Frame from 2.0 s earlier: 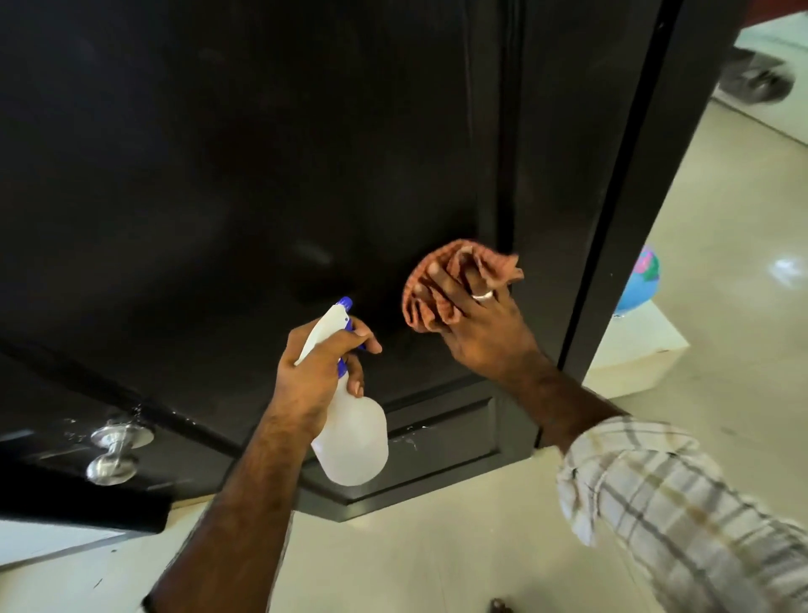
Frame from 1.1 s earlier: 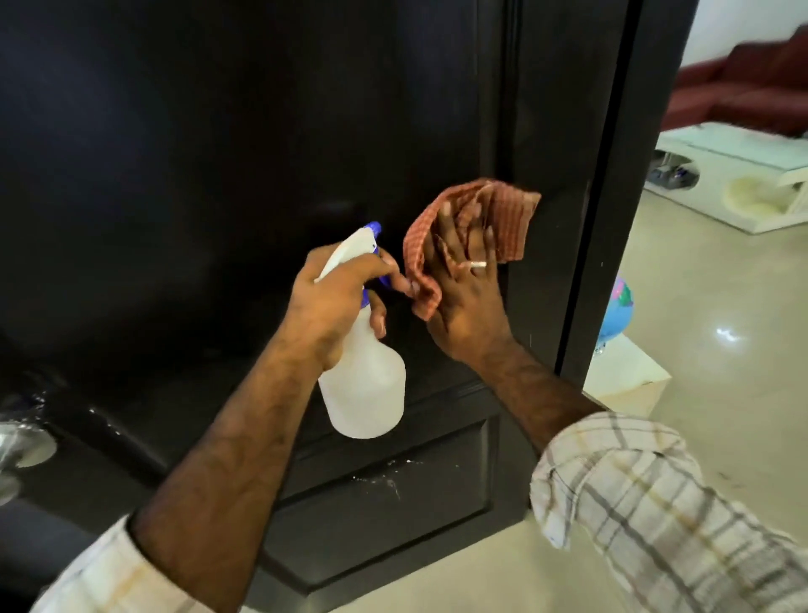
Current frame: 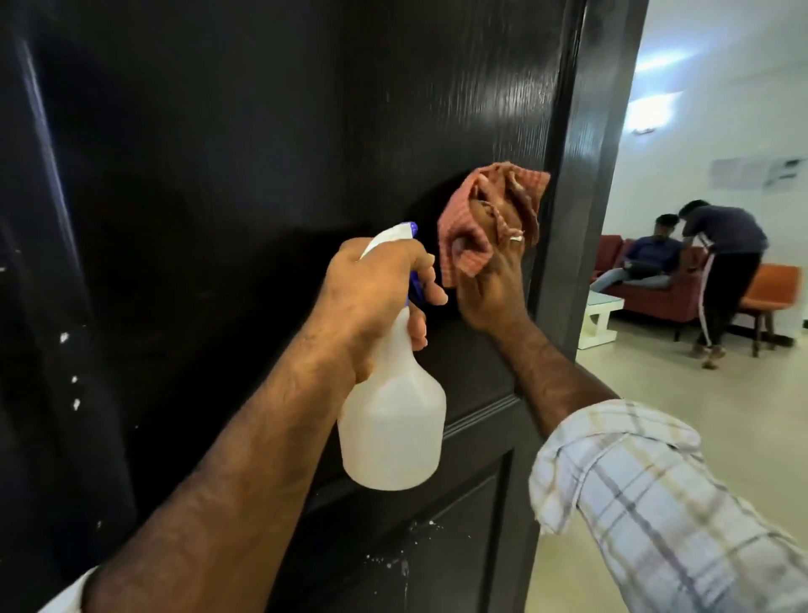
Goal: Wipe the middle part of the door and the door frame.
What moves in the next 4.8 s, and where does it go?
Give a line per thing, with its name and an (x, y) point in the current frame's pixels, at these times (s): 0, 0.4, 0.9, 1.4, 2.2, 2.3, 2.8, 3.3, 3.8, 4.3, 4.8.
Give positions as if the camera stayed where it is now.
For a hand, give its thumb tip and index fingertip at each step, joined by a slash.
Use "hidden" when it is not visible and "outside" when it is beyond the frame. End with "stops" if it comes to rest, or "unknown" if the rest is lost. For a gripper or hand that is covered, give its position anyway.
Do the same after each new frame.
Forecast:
white spray bottle with blue nozzle: (393, 386) (417, 392) (468, 362) (521, 337) (513, 327) (508, 329) (486, 327) (490, 326) (475, 384) (482, 396) (486, 430)
red-orange checkered cloth: (490, 217) (506, 223) (520, 219) (562, 220) (570, 228) (566, 247) (564, 244) (585, 221) (553, 286) (558, 313) (560, 285)
left hand: (428, 265)/(427, 265) (456, 269)/(448, 264) (498, 249)/(503, 267) (548, 250)/(541, 253) (544, 242)/(534, 240) (541, 241)/(531, 243) (520, 243)/(519, 248) (522, 242)/(519, 246) (504, 298)/(480, 290) (504, 311)/(485, 305) (505, 345)/(486, 340)
right hand: (458, 240)/(458, 213) (470, 240)/(475, 225) (487, 240)/(491, 207) (532, 242)/(540, 208) (536, 249)/(540, 218) (539, 277)/(543, 239) (538, 262)/(538, 242) (560, 218)/(553, 209) (524, 311)/(527, 281) (527, 334)/(544, 302) (532, 304)/(534, 288)

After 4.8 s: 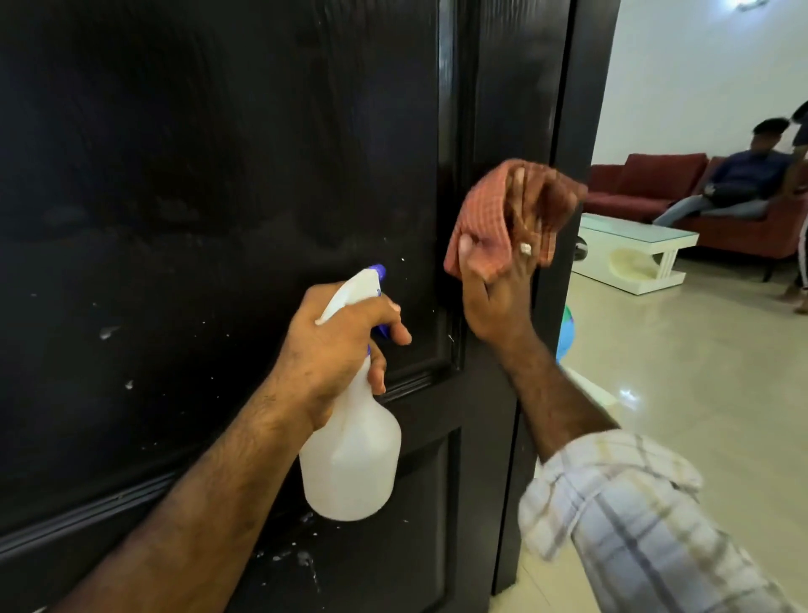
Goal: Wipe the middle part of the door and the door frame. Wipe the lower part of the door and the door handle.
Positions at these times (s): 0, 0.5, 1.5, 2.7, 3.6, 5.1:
white spray bottle with blue nozzle: (352, 420) (350, 427) (290, 491) (242, 493) outside outside
red-orange checkered cloth: (513, 214) (513, 188) (480, 327) (463, 322) (372, 268) outside
left hand: (387, 304)/(376, 296) (384, 315)/(382, 313) (327, 362)/(324, 353) (273, 362)/(275, 354) (92, 449)/(101, 439) outside
right hand: (467, 243)/(483, 220) (459, 211)/(488, 177) (444, 354)/(473, 298) (427, 345)/(452, 296) (311, 305)/(334, 246) outside

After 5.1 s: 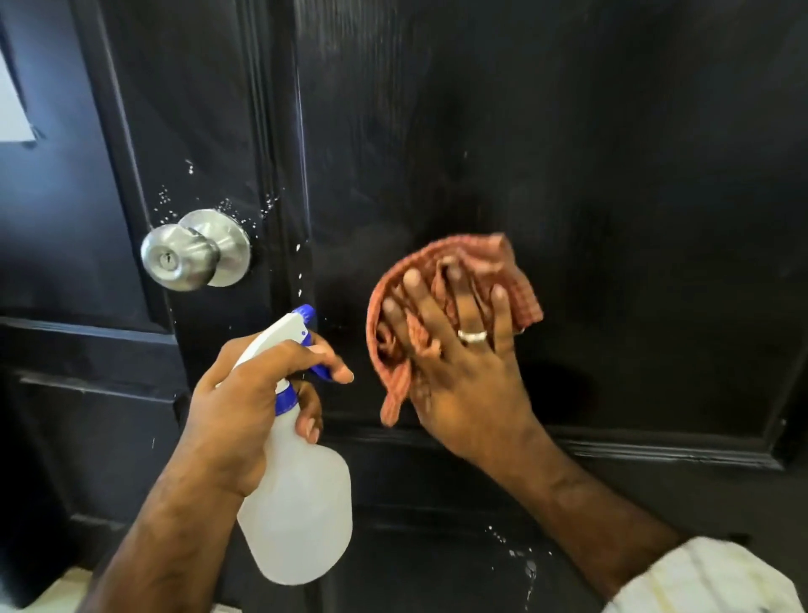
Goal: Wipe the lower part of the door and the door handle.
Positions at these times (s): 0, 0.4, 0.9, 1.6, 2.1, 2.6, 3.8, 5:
white spray bottle with blue nozzle: (293, 470) (266, 476) (217, 487) (184, 494) (159, 509) (97, 518) (88, 543) (125, 557)
red-orange checkered cloth: (448, 307) (503, 188) (392, 221) (335, 270) (299, 399) (251, 419) (269, 346) (265, 405)
left hand: (319, 355)/(329, 363) (283, 358)/(297, 362) (227, 370)/(246, 372) (192, 377)/(207, 368) (167, 391)/(175, 386) (103, 396)/(102, 383) (109, 420)/(88, 404) (144, 430)/(122, 416)
right hand: (403, 361)/(403, 295) (427, 250)/(455, 176) (345, 283)/(345, 209) (309, 336)/(297, 276) (315, 446)/(273, 400) (261, 461)/(227, 413) (247, 393)/(254, 323) (254, 453)/(232, 387)

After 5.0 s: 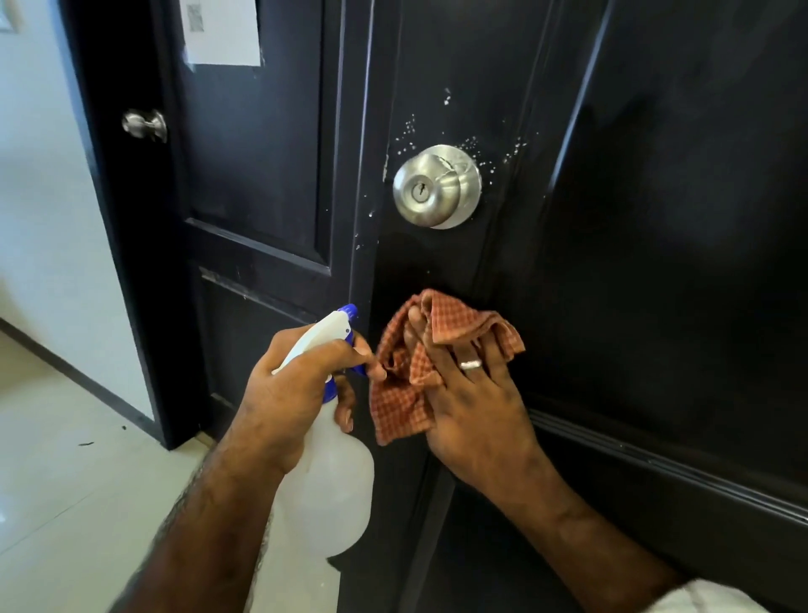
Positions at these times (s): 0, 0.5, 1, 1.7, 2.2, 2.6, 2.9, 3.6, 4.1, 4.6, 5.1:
white spray bottle with blue nozzle: (327, 455) (317, 449) (331, 451) (335, 449) (313, 461) (315, 473) (296, 471) (319, 473) (312, 492) (317, 516) (242, 487)
red-orange checkered cloth: (437, 355) (437, 376) (413, 361) (443, 372) (406, 373) (461, 371) (398, 350) (398, 375) (439, 360) (418, 368) (412, 399)
left hand: (352, 348)/(335, 331) (342, 344)/(329, 327) (365, 350)/(340, 327) (358, 356)/(353, 342) (345, 371)/(327, 354) (347, 385)/(363, 382) (334, 389)/(311, 361) (356, 391)/(331, 362) (352, 412)/(348, 391) (356, 452)/(342, 415) (287, 429)/(303, 427)
right hand: (415, 397)/(413, 330) (429, 425)/(421, 366) (407, 411)/(397, 350) (433, 415)/(427, 352) (402, 417)/(391, 359) (429, 417)/(440, 344) (379, 392)/(374, 329) (383, 419)/(381, 359) (402, 389)/(424, 332) (369, 402)/(400, 348) (383, 430)/(391, 371)

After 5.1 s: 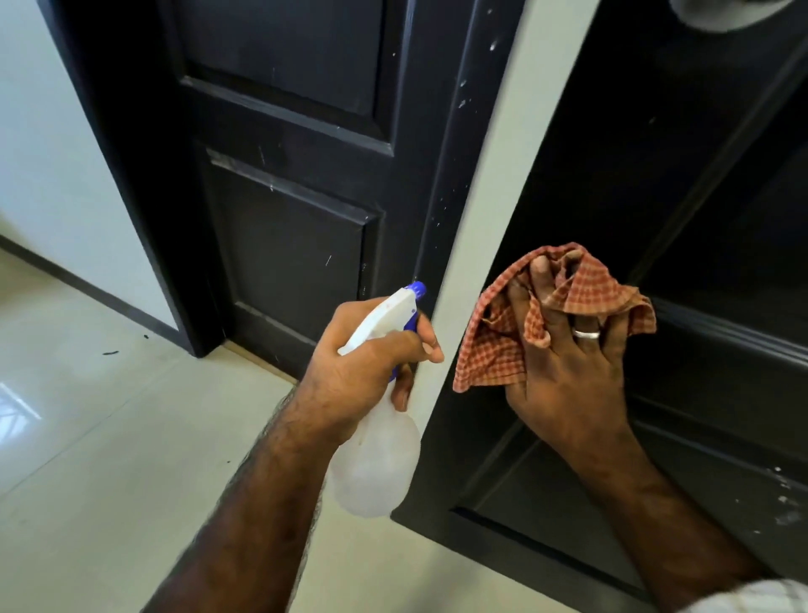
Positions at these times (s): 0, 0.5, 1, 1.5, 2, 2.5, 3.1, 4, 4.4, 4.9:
white spray bottle with blue nozzle: (376, 420) (486, 435) (491, 412) (425, 390) (398, 425) (422, 419) (516, 462) (737, 520) (784, 532) outside
red-orange checkered cloth: (549, 310) (604, 309) (580, 308) (538, 305) (551, 346) (554, 329) outside outside outside outside
left hand: (424, 350)/(436, 346) (504, 359)/(507, 329) (533, 339)/(497, 300) (465, 333)/(467, 308) (444, 358)/(463, 359) (480, 366)/(478, 339) (590, 401)/(575, 385) outside outside outside
right hand: (500, 345)/(527, 275) (553, 342)/(590, 278) (545, 347)/(567, 281) (494, 341)/(517, 283) (520, 373)/(531, 319) (499, 359)/(524, 298) (777, 414)/outside outside (786, 436)/outside outside

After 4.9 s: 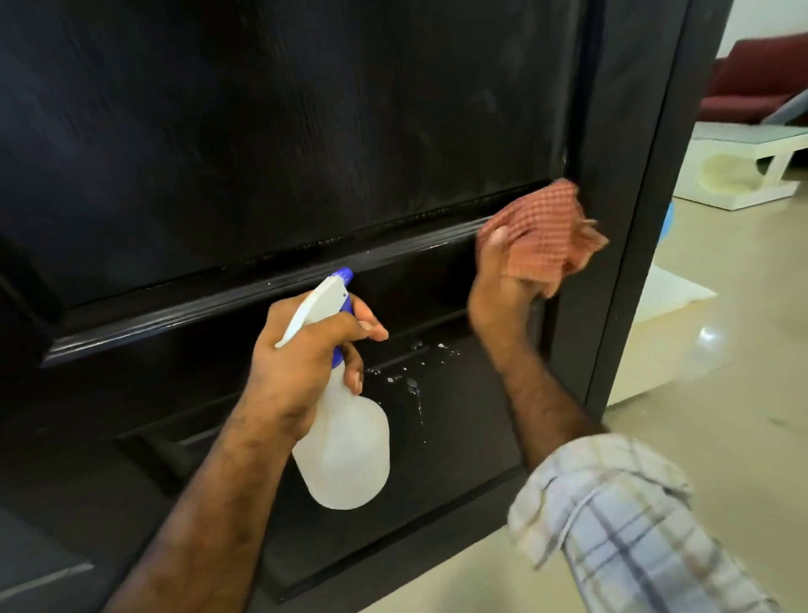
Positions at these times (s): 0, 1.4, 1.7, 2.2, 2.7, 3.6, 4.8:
white spray bottle with blue nozzle: (340, 411) (452, 340) (458, 365) (453, 367) (433, 359) (388, 412) outside
red-orange checkered cloth: (544, 235) (623, 128) (581, 310) (614, 198) (610, 121) (521, 310) (382, 421)
left hand: (362, 328)/(372, 327) (485, 270)/(490, 272) (497, 293)/(499, 295) (490, 294)/(491, 293) (474, 280)/(475, 285) (416, 352)/(425, 352) (260, 526)/(265, 541)
right hand: (494, 225)/(532, 216) (557, 150)/(597, 127) (550, 289)/(555, 307) (572, 198)/(596, 195) (549, 128)/(593, 114) (489, 321)/(491, 305) (360, 442)/(357, 419)

